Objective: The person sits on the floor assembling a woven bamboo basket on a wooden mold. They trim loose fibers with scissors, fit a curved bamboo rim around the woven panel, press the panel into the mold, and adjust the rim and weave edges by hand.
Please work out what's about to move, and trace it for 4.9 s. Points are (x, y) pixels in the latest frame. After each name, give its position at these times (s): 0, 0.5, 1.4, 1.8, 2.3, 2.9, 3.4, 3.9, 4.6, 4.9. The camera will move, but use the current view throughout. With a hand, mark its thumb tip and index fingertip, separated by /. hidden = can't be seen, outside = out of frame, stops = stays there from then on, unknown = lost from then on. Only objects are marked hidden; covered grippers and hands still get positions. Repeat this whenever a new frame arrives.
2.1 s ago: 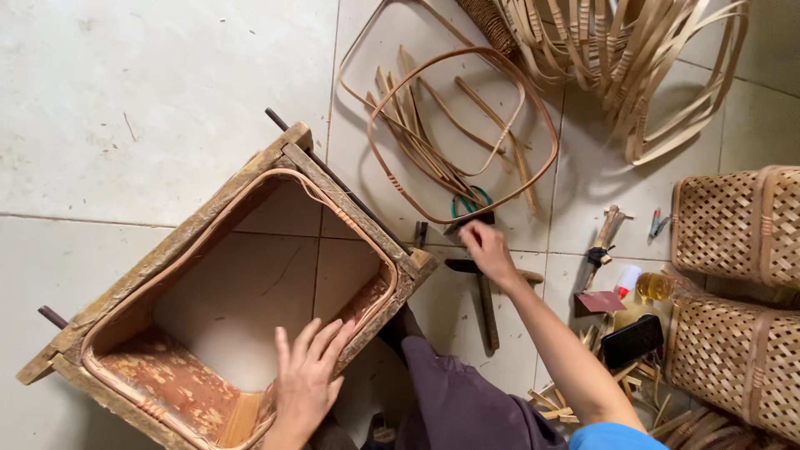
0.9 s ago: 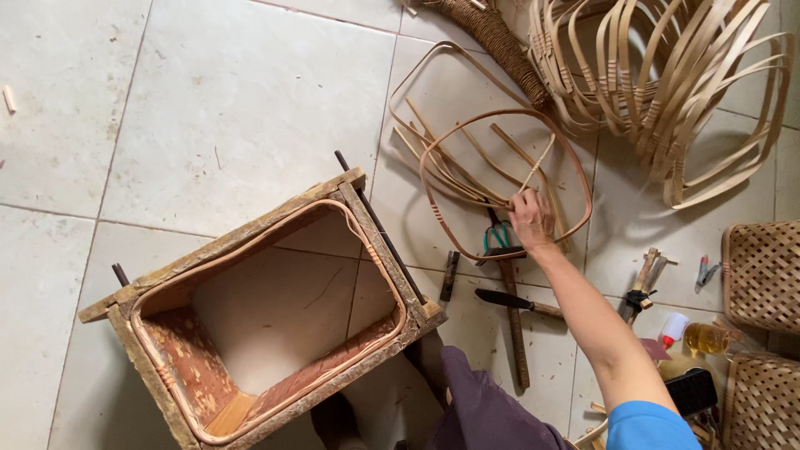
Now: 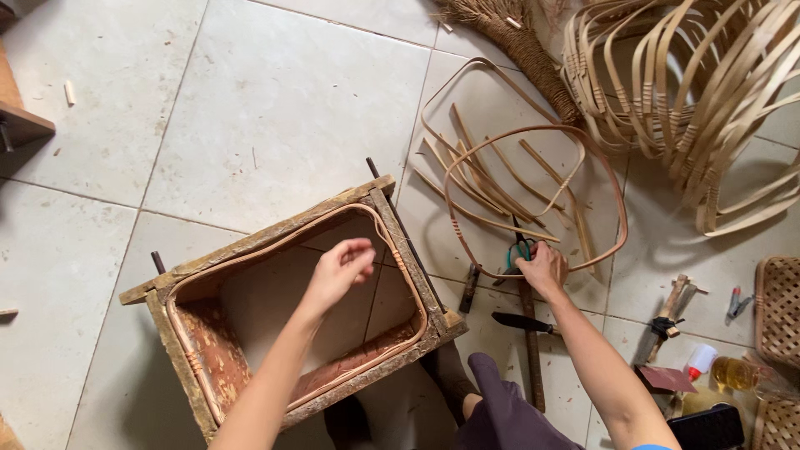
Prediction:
green-handled scissors: (520, 246) (551, 248) (390, 212) (395, 199) (391, 194) (362, 187) (393, 202) (419, 239) (411, 243) (394, 234)
bunch of thin bamboo fibers: hidden hidden hidden hidden hidden hidden (347, 226) (352, 244) (341, 266) (362, 284)
left hand: (376, 249)/(376, 239) (373, 226)/(376, 229) (372, 218)/(373, 228) (365, 222)/(369, 217) (368, 201)/(372, 208) (361, 219)/(368, 218) (344, 229)/(349, 226) (342, 241)/(354, 251) (325, 258)/(341, 274) (312, 260)/(316, 271)
right hand: (515, 256)/(531, 248) (543, 250)/(558, 244) (393, 225)/(404, 214) (376, 215)/(414, 203) (383, 210)/(420, 191) (348, 214)/(386, 191) (396, 208)/(404, 196) (433, 255)/(414, 208) (425, 227)/(418, 216) (411, 239)/(419, 219)

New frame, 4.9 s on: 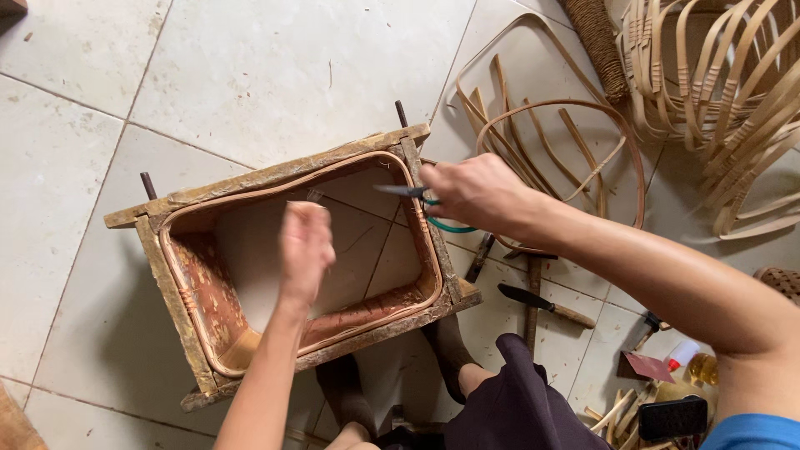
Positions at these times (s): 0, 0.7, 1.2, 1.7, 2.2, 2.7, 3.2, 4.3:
green-handled scissors: (422, 196) (477, 270) (476, 281) (474, 287) (478, 272) (466, 247) (472, 251) (470, 258)
bunch of thin bamboo fibers: (373, 245) (413, 291) (412, 290) (411, 288) (396, 273) (419, 279) (417, 274) (416, 271)
left hand: (324, 212)/(327, 224) (404, 307)/(409, 303) (398, 302)/(392, 300) (424, 304)/(413, 303) (403, 279)/(400, 291) (439, 288)/(429, 282) (434, 283)/(429, 283) (426, 269)/(428, 277)
right hand: (435, 204)/(448, 184) (475, 283)/(482, 259) (476, 295)/(481, 272) (475, 301)/(479, 278) (486, 286)/(481, 248) (482, 266)/(477, 228) (482, 276)/(485, 231) (490, 264)/(479, 239)

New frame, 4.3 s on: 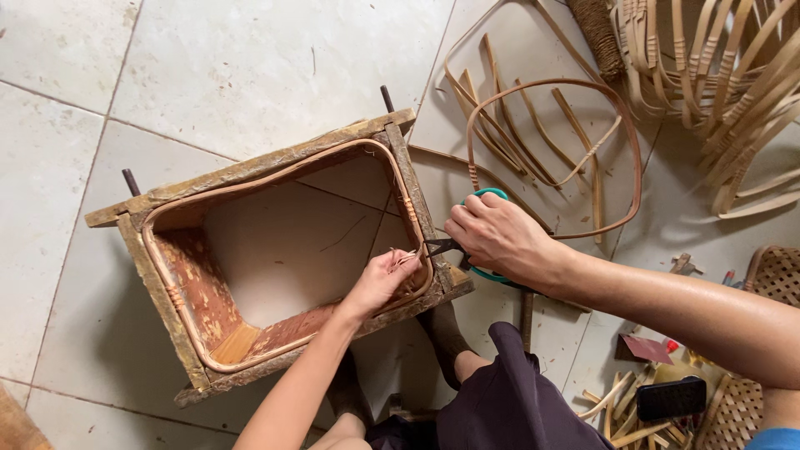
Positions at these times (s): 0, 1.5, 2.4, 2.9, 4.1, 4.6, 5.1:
green-handled scissors: (455, 245) (435, 310) (373, 332) (377, 277) (409, 308) (389, 303) (374, 317)
bunch of thin bamboo fibers: (404, 260) (390, 255) (336, 232) (291, 236) (344, 296) (271, 261) (311, 300)
left hand: (414, 258)/(416, 265) (389, 256)/(392, 271) (331, 227)/(340, 243) (301, 250)/(291, 249) (350, 312)/(340, 315) (282, 271)/(278, 279) (314, 314)/(303, 307)
right hand: (475, 250)/(463, 225) (422, 323)/(446, 286) (360, 345)/(380, 299) (372, 291)/(388, 265) (410, 335)/(427, 283) (384, 318)/(397, 279) (367, 336)/(384, 290)

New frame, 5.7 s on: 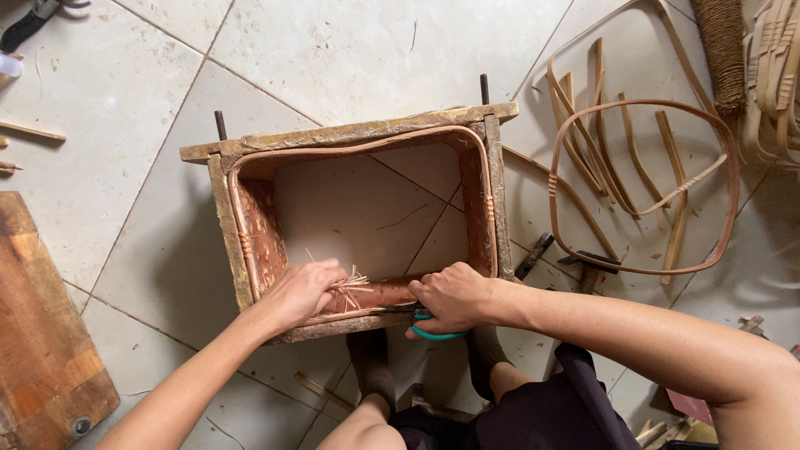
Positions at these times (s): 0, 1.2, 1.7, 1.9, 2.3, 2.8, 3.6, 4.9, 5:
green-handled scissors: (420, 318) (385, 317) (379, 314) (384, 312) (385, 310) (384, 308) (388, 292) (343, 300) (327, 289)
bunch of thin bamboo fibers: (349, 285) (348, 288) (321, 259) (323, 272) (327, 297) (326, 292) (331, 254) (350, 216) (353, 214)
left hand: (320, 289)/(340, 284) (329, 292)/(335, 281) (324, 264)/(313, 268) (322, 321)/(320, 292) (316, 320)/(314, 302) (314, 324)/(312, 307) (324, 265)/(321, 262) (341, 233)/(341, 228) (348, 231)/(346, 225)
right hand: (411, 335)/(434, 294) (372, 328)/(387, 293) (365, 329)/(382, 288) (371, 327)/(388, 287) (375, 322)/(390, 286) (378, 315)/(386, 285) (373, 314)/(391, 278) (334, 305)/(353, 283) (316, 292)/(338, 278)

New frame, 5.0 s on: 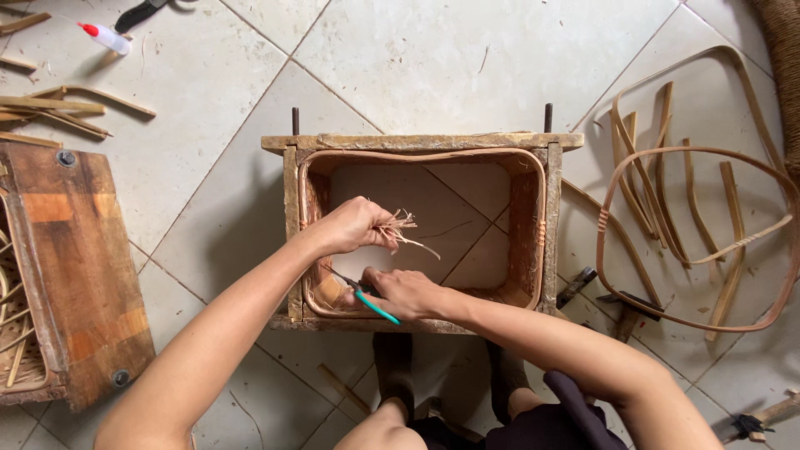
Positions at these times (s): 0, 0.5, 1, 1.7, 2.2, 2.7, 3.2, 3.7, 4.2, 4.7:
green-handled scissors: (362, 295) (353, 278) (387, 265) (404, 318) (390, 354) (389, 323) (396, 321) (404, 322) (414, 319) (391, 300)
bunch of thin bamboo fibers: (399, 228) (391, 219) (317, 275) (317, 280) (340, 286) (369, 259) (337, 296) (342, 292) (357, 288) (384, 226)
left hand: (391, 243)/(390, 236) (385, 233)/(379, 228) (321, 275)/(319, 276) (330, 279)/(321, 282) (337, 284)/(334, 284) (352, 260)/(350, 261) (315, 307)/(314, 291) (316, 306)/(337, 292) (353, 282)/(359, 283) (379, 225)/(382, 231)
right hand: (353, 297)/(374, 287) (339, 275)/(358, 282) (376, 258)/(391, 277) (392, 320)/(402, 329) (371, 361)/(391, 366) (381, 329)/(396, 287) (389, 334)/(410, 297) (395, 334)/(415, 301) (401, 335)/(421, 299) (377, 314)/(393, 294)

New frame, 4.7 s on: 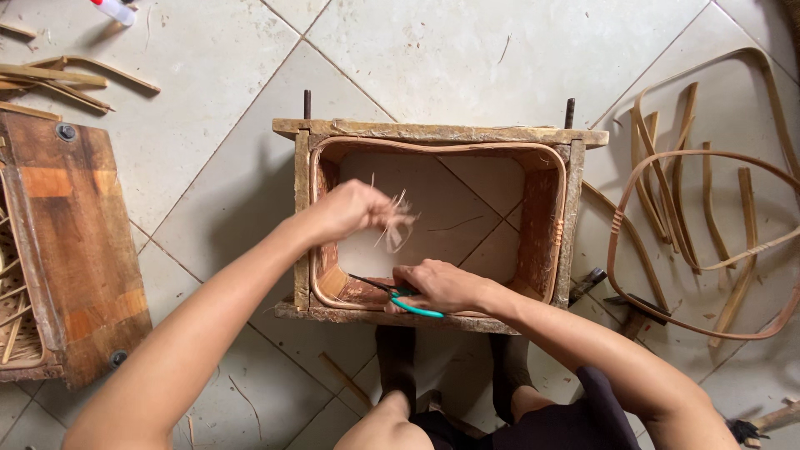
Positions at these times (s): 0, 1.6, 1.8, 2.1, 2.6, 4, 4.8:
green-handled scissors: (400, 296) (582, 112) (610, 141) (644, 178) (586, 254) (593, 262) (593, 262)
bunch of thin bamboo fibers: (395, 220) (539, 155) hidden hidden hidden hidden hidden
left hand: (390, 219)/(393, 225) (425, 224)/(444, 203) (415, 223)/(423, 204) (419, 166)/(421, 131) (428, 196)/(434, 161) (435, 343)/(425, 326) (436, 339)/(425, 327)
right hand: (387, 311)/(402, 290) (577, 127)/(577, 111) unknown

